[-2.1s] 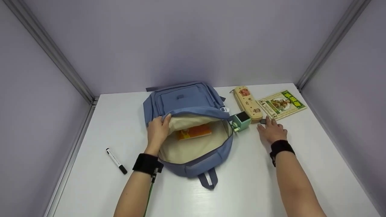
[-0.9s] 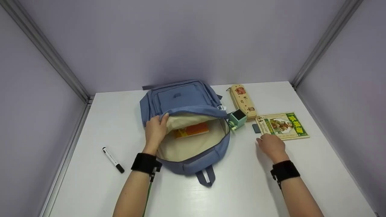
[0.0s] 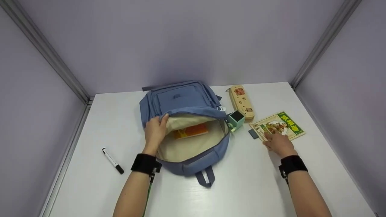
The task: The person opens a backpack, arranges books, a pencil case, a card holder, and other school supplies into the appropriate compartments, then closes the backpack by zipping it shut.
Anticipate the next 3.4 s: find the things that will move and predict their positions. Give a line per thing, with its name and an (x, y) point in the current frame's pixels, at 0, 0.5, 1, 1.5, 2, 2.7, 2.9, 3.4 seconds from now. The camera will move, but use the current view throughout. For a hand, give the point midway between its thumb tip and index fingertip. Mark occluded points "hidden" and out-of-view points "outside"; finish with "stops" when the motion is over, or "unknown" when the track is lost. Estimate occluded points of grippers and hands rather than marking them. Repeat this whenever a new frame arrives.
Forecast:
green and cream illustrated book: (277, 130) (275, 131) (275, 131) (275, 131) (274, 129) (273, 125) (274, 125) (281, 115)
right hand: (264, 136) (272, 140) (272, 144) (270, 143) (273, 140) (284, 135) (286, 133) (297, 120)

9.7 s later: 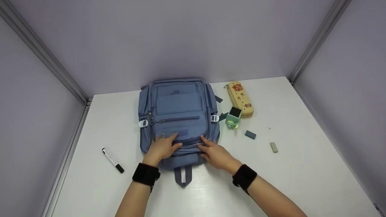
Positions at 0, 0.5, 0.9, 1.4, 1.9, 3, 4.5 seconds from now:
right hand: (200, 148) (193, 155) (207, 139) (221, 124) (217, 122) (222, 130) (220, 145)

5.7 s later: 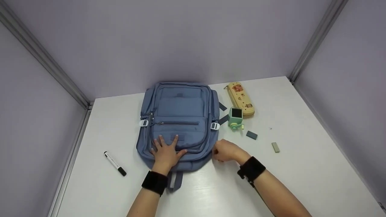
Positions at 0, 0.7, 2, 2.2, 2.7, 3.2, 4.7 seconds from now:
left hand: (183, 141) (189, 141) (191, 139) unknown
right hand: (218, 156) (224, 130) (218, 153) (212, 154) (208, 157) (211, 150) (215, 149)

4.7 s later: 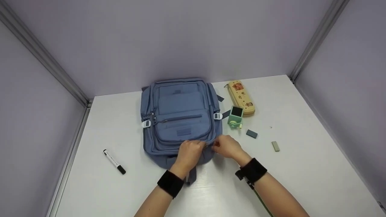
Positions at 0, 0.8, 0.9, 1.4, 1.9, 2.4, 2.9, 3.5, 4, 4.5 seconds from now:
left hand: (202, 143) (202, 144) (201, 145) (201, 144) (192, 149) (177, 152) (163, 152) (166, 154) (167, 156) (156, 156)
right hand: (215, 148) (208, 135) (208, 136) (208, 138) (212, 140) (213, 139) (214, 139) (193, 145) (193, 145) (196, 144)

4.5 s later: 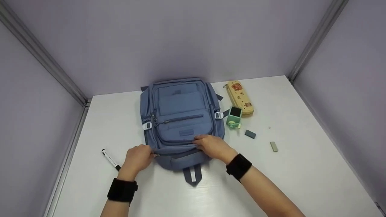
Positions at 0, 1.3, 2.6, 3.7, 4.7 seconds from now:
left hand: (154, 156) (143, 139) (141, 130) (141, 121) (153, 114)

